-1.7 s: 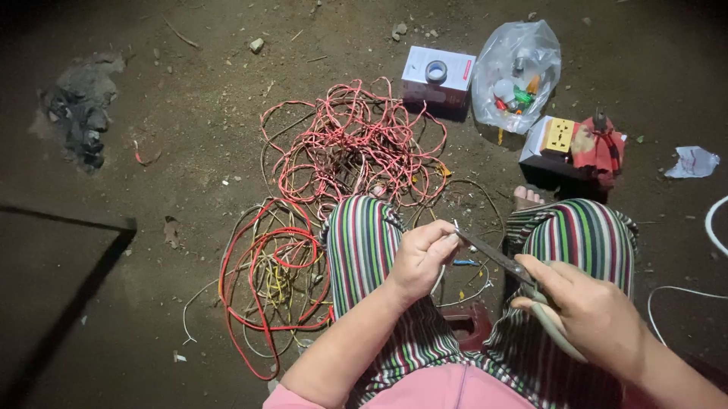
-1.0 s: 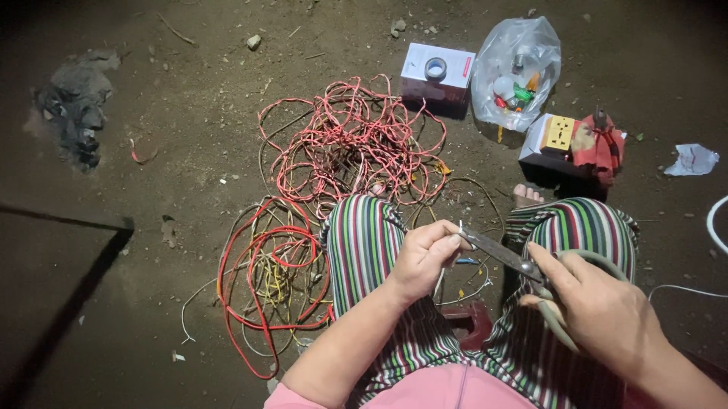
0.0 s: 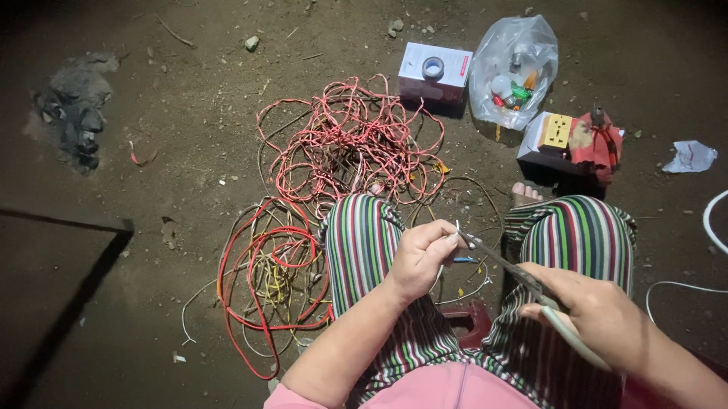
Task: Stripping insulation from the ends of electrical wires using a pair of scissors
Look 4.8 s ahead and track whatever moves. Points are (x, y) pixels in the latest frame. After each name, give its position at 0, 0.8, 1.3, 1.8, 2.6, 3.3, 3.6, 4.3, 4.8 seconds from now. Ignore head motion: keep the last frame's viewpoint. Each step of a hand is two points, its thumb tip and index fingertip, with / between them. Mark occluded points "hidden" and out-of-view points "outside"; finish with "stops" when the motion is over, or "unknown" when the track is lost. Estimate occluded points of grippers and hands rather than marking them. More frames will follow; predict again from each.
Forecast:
large scissors with gray-green handles: (527, 282) (533, 268) (532, 271) (532, 270) (531, 287) (550, 290) (548, 248) (493, 224) (489, 227)
white electrical wire: (456, 233) (459, 233) (460, 233) (459, 233) (462, 237) (468, 236) (473, 232) (473, 231) (479, 239)
left hand: (453, 241)/(462, 246) (453, 240)/(467, 247) (456, 239)/(466, 247) (457, 242)/(466, 247) (459, 244)/(467, 252) (462, 243)/(474, 249) (468, 239)/(479, 246) (470, 242)/(475, 247) (476, 247)/(475, 254)
right hand: (525, 316)/(518, 267) (527, 307)/(542, 237) (528, 308)/(539, 242) (533, 298)/(542, 238) (529, 319)/(526, 279) (546, 306)/(526, 269) (524, 249)/(543, 208) (482, 232)/(488, 202) (485, 243)/(489, 204)

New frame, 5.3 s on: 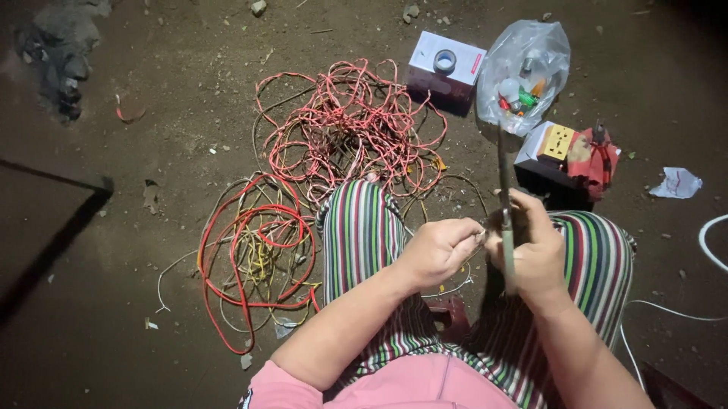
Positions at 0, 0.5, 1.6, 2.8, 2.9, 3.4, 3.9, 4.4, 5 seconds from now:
large scissors with gray-green handles: (506, 210) (513, 198) (497, 272) (498, 269) (498, 266) (495, 266) (495, 267) (498, 262) (501, 259)
white electrical wire: (480, 235) (481, 231) (457, 203) stops
left hand: (473, 238)/(478, 243) (473, 237)/(477, 219) (450, 212)/(456, 194) (454, 211)/(461, 198) (454, 211)/(461, 203) (454, 210)/(462, 192) (450, 208)/(449, 209) (448, 210)/(459, 203) (454, 211)/(461, 202)
right hand: (488, 236)/(502, 194) (493, 226)/(499, 190) (474, 295)/(497, 248) (482, 285)/(499, 250) (483, 283)/(496, 251) (482, 281)/(489, 253) (482, 278)/(488, 252) (474, 297)/(492, 241) (489, 284)/(503, 238)

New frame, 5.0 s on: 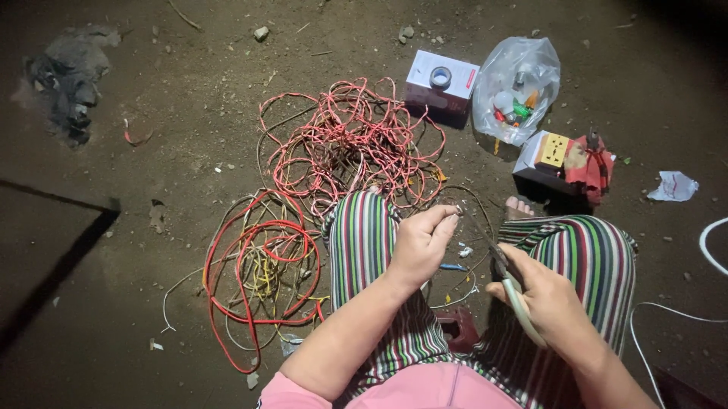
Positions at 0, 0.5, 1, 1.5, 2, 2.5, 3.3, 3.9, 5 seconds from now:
large scissors with gray-green handles: (500, 267) (500, 267) (499, 256) (501, 266) (510, 278) (515, 286) (506, 306) (507, 295) (498, 291)
white electrical wire: (456, 211) (447, 210) (446, 209) (452, 217) (462, 226) (466, 236) (461, 252) (464, 229) (467, 235)
left hand: (452, 221)/(459, 212) (444, 214)/(454, 213) (444, 217)/(455, 219) (448, 222)/(461, 227) (454, 232)/(461, 242) (456, 240)/(464, 246) (450, 251)/(455, 257) (455, 230)/(459, 240) (458, 239)/(459, 250)
right hand: (489, 292)/(501, 246) (476, 301)/(501, 241) (487, 286)/(509, 234) (491, 301)/(501, 252) (521, 290)/(486, 281) (541, 297)/(498, 291) (554, 306)/(485, 315) (486, 322)/(496, 271) (549, 304)/(481, 305)

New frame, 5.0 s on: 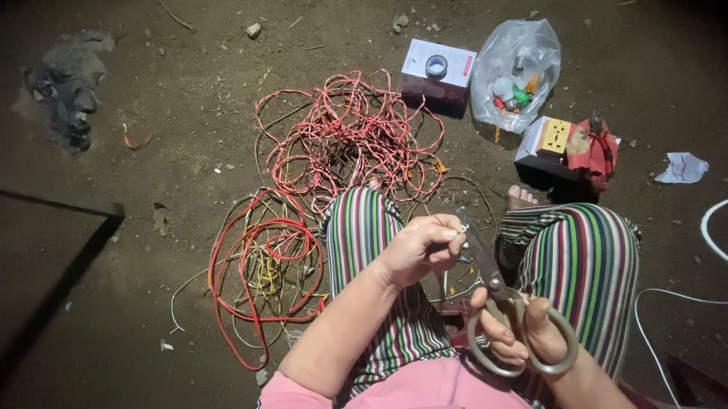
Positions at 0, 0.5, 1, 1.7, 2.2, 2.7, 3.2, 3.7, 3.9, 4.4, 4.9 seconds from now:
large scissors with gray-green handles: (496, 285) (500, 286) (544, 274) (558, 248) (512, 220) (526, 201) (540, 232) (526, 271) (529, 271) (532, 266) (535, 263)
white electrical wire: (462, 231) (463, 230) (462, 226) (474, 231) (476, 239) (471, 239) (472, 233) (468, 231) (469, 231) (473, 230) (475, 228)
left hand: (453, 234)/(454, 246) (452, 235)/(455, 244) (450, 231)/(459, 237) (463, 240)/(476, 247) (470, 243)/(475, 260) (465, 217)/(479, 240) (470, 236)/(478, 238) (465, 235)/(471, 230) stops
right hand: (548, 297)/(480, 300) (558, 291)/(481, 304) (586, 298)/(515, 275) (535, 276)/(550, 228) (482, 243)/(488, 208) (486, 230)/(501, 199) (510, 250)/(520, 206) (544, 307)/(533, 250) (548, 310)/(534, 252) (551, 303)/(537, 248) (554, 300)/(543, 244)

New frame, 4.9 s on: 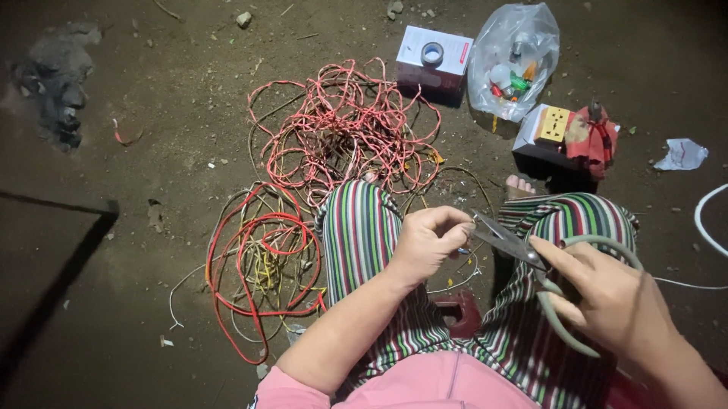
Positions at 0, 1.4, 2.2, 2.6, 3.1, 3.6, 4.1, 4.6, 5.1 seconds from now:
large scissors with gray-green handles: (533, 257) (535, 255) (532, 256) (531, 258) (531, 263) (538, 287) (553, 274) (552, 208) (507, 201)
left hand: (466, 230)/(472, 227) (468, 235)/(472, 233) (467, 235)/(473, 231) (467, 234)/(472, 231) (466, 236)/(470, 234) (468, 238)/(475, 238) (470, 239)/(476, 235) (463, 223)/(454, 213) (467, 222)/(457, 221)
right hand: (553, 294)/(541, 238) (549, 281)/(545, 233) (551, 282)/(542, 235) (547, 282)/(541, 236) (539, 291)/(534, 243) (546, 316)/(531, 270) (567, 289)/(528, 265) (515, 236)/(528, 199) (478, 230)/(483, 195)

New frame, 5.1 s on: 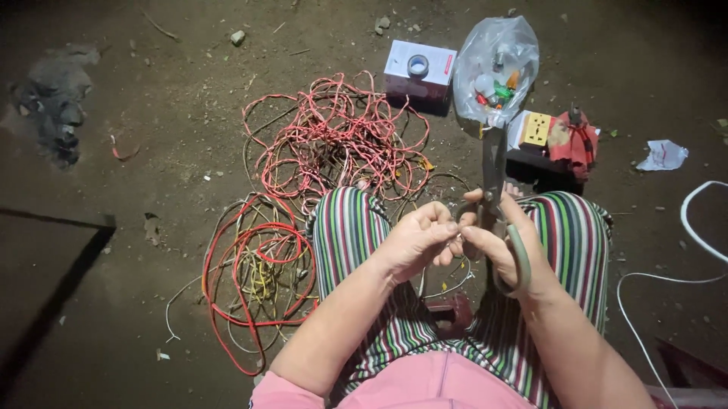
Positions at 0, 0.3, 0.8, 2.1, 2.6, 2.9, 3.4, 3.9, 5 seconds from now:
large scissors with gray-green handles: (493, 202) (516, 192) (511, 194) (501, 208) (490, 222) (487, 226) (483, 231) (500, 217) (491, 242)
white electrical wire: (458, 231) (463, 223) (459, 220) (458, 228) (456, 230) (453, 230) (452, 228) (455, 224) (415, 193)
left hand: (455, 224)/(445, 223) (456, 226)/(457, 223) (451, 221)/(455, 221) (453, 226)/(452, 233) (450, 225)/(449, 232) (451, 229)/(448, 234) (447, 234)/(448, 233) (452, 229)/(456, 220) (412, 195)/(410, 190)
right hand: (466, 231)/(469, 197) (481, 216)/(494, 184) (478, 216)/(494, 176) (466, 231)/(479, 187) (463, 233)/(473, 196) (465, 235)/(470, 198) (472, 247)/(467, 205) (482, 235)/(481, 196) (491, 249)/(473, 244)

